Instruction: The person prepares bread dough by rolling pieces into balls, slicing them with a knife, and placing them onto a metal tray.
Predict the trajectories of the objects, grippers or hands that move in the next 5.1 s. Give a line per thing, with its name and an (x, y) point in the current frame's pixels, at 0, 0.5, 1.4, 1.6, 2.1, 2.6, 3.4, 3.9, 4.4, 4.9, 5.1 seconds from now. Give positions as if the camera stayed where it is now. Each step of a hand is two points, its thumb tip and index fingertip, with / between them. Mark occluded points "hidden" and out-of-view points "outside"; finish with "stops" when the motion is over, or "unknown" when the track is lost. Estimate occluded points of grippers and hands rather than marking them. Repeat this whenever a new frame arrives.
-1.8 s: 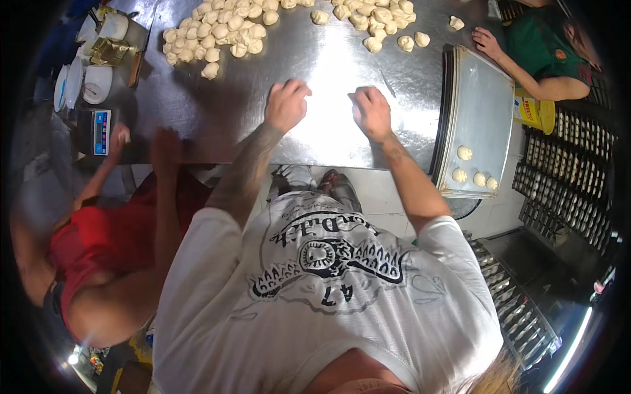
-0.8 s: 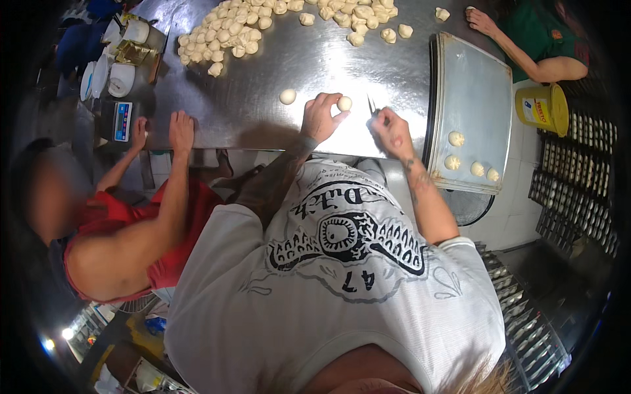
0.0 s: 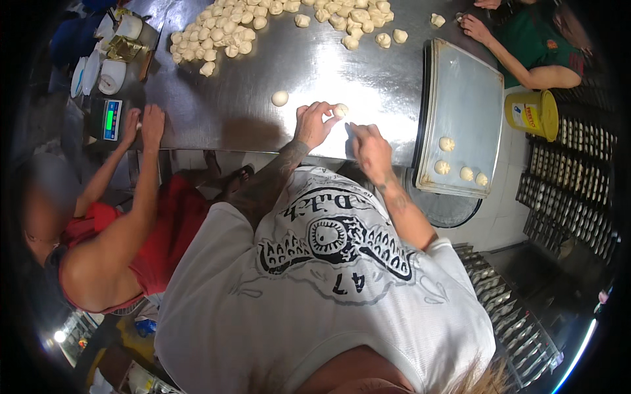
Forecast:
small knife: (349, 130) (351, 137) (299, 105) (305, 114) (379, 99) stops
dough ball: (340, 111) (338, 112) (338, 112) (338, 112) (342, 114) (487, 169) (486, 162) stops
dough ball: (280, 98) (280, 98) (290, 101) (294, 103) (293, 105) (462, 148) (469, 151) stops
left hand: (338, 120)/(334, 108) (331, 129)/(320, 100) (292, 110)/(286, 94) (294, 114)/(287, 102) (295, 112)/(290, 98) (459, 157)/(462, 141) (289, 65)/(291, 61) (269, 5)/outside (288, 89)/(278, 84) (292, 101)/(296, 94) (285, 102)/(290, 95)
right hand: (355, 136)/(349, 123) (360, 147)/(355, 133) (306, 121)/(300, 104) (314, 124)/(307, 110) (337, 117)/(343, 100) (475, 163)/(484, 159) (309, 66)/(312, 52) (298, 76)/(301, 66) (332, 115)/(332, 104) (321, 112)/(313, 105) (336, 118)/(327, 113)

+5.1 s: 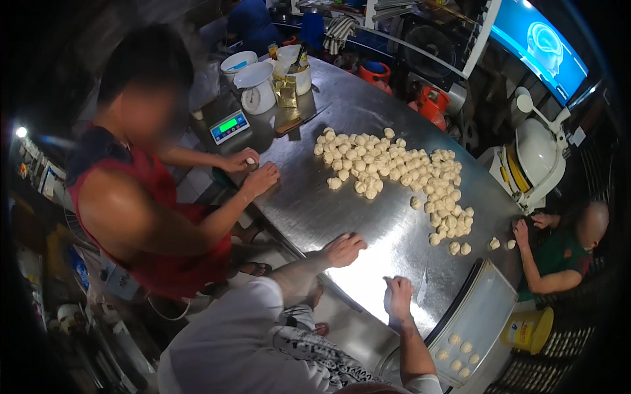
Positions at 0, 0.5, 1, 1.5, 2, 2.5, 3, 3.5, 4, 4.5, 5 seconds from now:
left hand: (361, 250)/(367, 247) (373, 244)/(380, 241) (367, 252)/(374, 250) (357, 259)/(360, 259) (357, 254)/(362, 254) (369, 250)/(371, 249) (369, 250)/(374, 248) (360, 259)/(365, 258) (354, 258)/(359, 258) (366, 249)/(370, 249) (365, 257)/(369, 257)
right hand: (388, 284)/(385, 277) (391, 266)/(389, 257) (390, 274)/(388, 266) (386, 288)/(385, 284) (396, 291)/(393, 286) (397, 273)/(397, 269) (392, 268)/(390, 261) (387, 279)/(385, 273) (394, 284)/(394, 277) (391, 272)/(392, 264) (387, 279)/(391, 270)

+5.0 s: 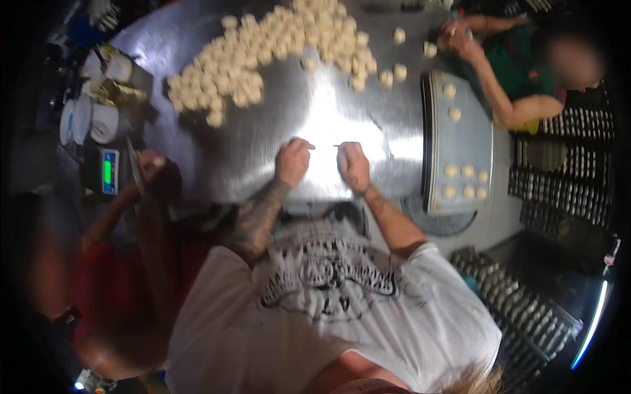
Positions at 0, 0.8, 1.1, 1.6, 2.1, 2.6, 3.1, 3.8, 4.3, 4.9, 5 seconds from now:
small knife: hidden (380, 150) (367, 163) (367, 167) (379, 187) (323, 172) (311, 155) (351, 143) (377, 135) stops
dough ball: hidden (356, 155) (355, 160) (356, 160) (356, 162) (356, 162) (356, 162) (360, 158) (475, 156) stops
dough ball: hidden (295, 146) (295, 146) (295, 146) (295, 146) (303, 147) (306, 150) (309, 154) (450, 148) stops
left hand: (305, 149)/(310, 145) (349, 160)/(345, 142) (348, 164)/(344, 149) (352, 163)/(347, 153) (350, 173)/(343, 154) (306, 155)/(297, 140) (311, 160)/(299, 138) (312, 159)/(305, 143) (446, 154)/(444, 139) (307, 121)/(324, 117) (272, 105)/(267, 100)
right hand: (344, 154)/(340, 143) (377, 156)/(378, 155) (365, 173)/(361, 159) (372, 178)/(365, 165) (384, 193)/(377, 180) (334, 174)/(325, 159) (328, 170)/(320, 153) (347, 169)/(348, 154) (467, 155)/(476, 148) (330, 134)/(330, 117) (289, 97)/(285, 82)

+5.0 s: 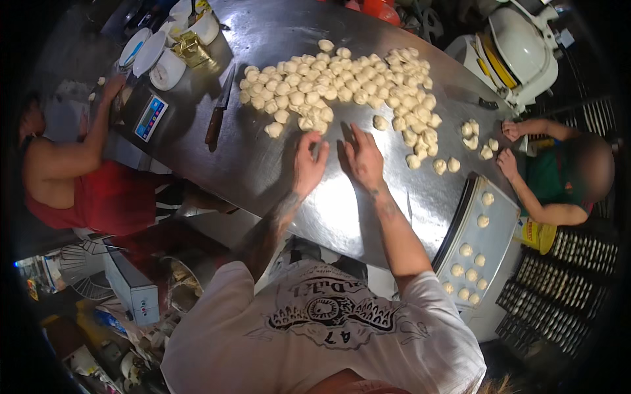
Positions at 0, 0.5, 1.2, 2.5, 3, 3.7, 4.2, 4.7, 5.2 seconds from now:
left hand: (332, 144)/(330, 136) (337, 147)/(331, 135) (333, 179)/(339, 174) (339, 191)/(345, 188) (327, 199)/(333, 198) (335, 188)/(339, 185) (327, 194)/(332, 190) (323, 195)/(327, 192) (328, 211)/(329, 204)
right hand: (350, 144)/(353, 129) (378, 172)/(383, 170) (364, 215)/(359, 206) (370, 216)/(367, 207) (379, 230)/(376, 224) (369, 217)/(366, 209) (373, 224)/(370, 219) (375, 218)/(372, 211) (382, 220)/(381, 224)

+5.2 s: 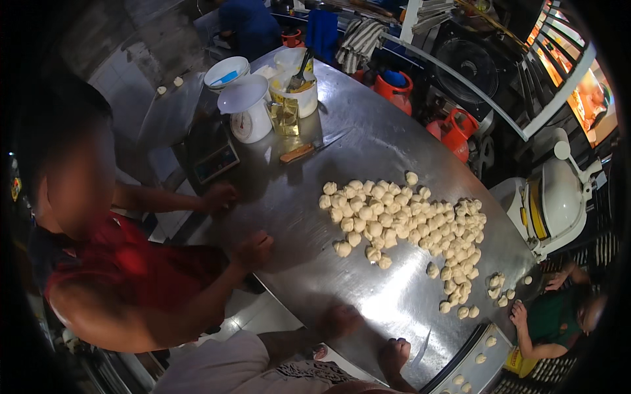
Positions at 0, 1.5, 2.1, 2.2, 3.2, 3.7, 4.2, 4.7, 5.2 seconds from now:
left hand: (354, 326)/(357, 321) (355, 329)/(359, 324) (359, 318)/(364, 316) (354, 319)/(358, 318) (369, 306)/(373, 305) (363, 306)/(367, 305) (358, 309)/(361, 308) (362, 306)/(366, 305) (369, 297)/(371, 296)
right hand: (395, 342)/(393, 344) (399, 311)/(402, 303) (389, 329)/(392, 320) (387, 335)/(388, 327) (394, 325)/(395, 318) (390, 334)/(389, 328) (392, 339)/(390, 333) (397, 330)/(397, 325) (396, 321)/(400, 314)

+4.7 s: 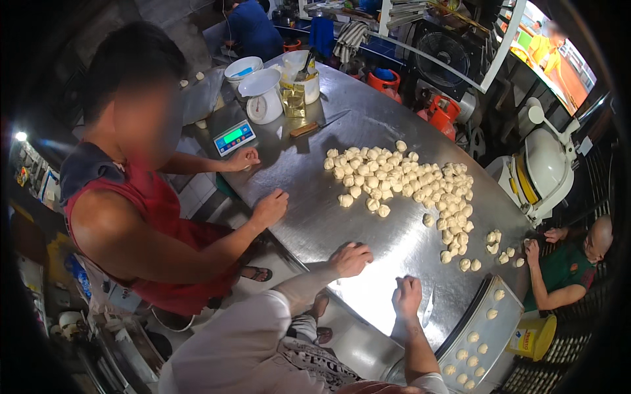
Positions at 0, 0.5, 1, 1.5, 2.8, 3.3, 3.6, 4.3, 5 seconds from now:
left hand: (364, 263)/(368, 262) (370, 254)/(372, 253) (360, 258)/(364, 258) (354, 260)/(356, 260) (357, 256)/(362, 254) (350, 267)/(355, 266) (354, 266)/(360, 267) (363, 256)/(365, 256) (359, 265)/(363, 264)
right hand: (401, 284)/(399, 278) (398, 275)/(401, 266) (393, 281)/(393, 274) (397, 287)/(396, 279) (398, 287)/(399, 281) (422, 250)/(435, 237) (396, 286)/(400, 273) (398, 283)/(397, 275) (394, 289)/(391, 282)

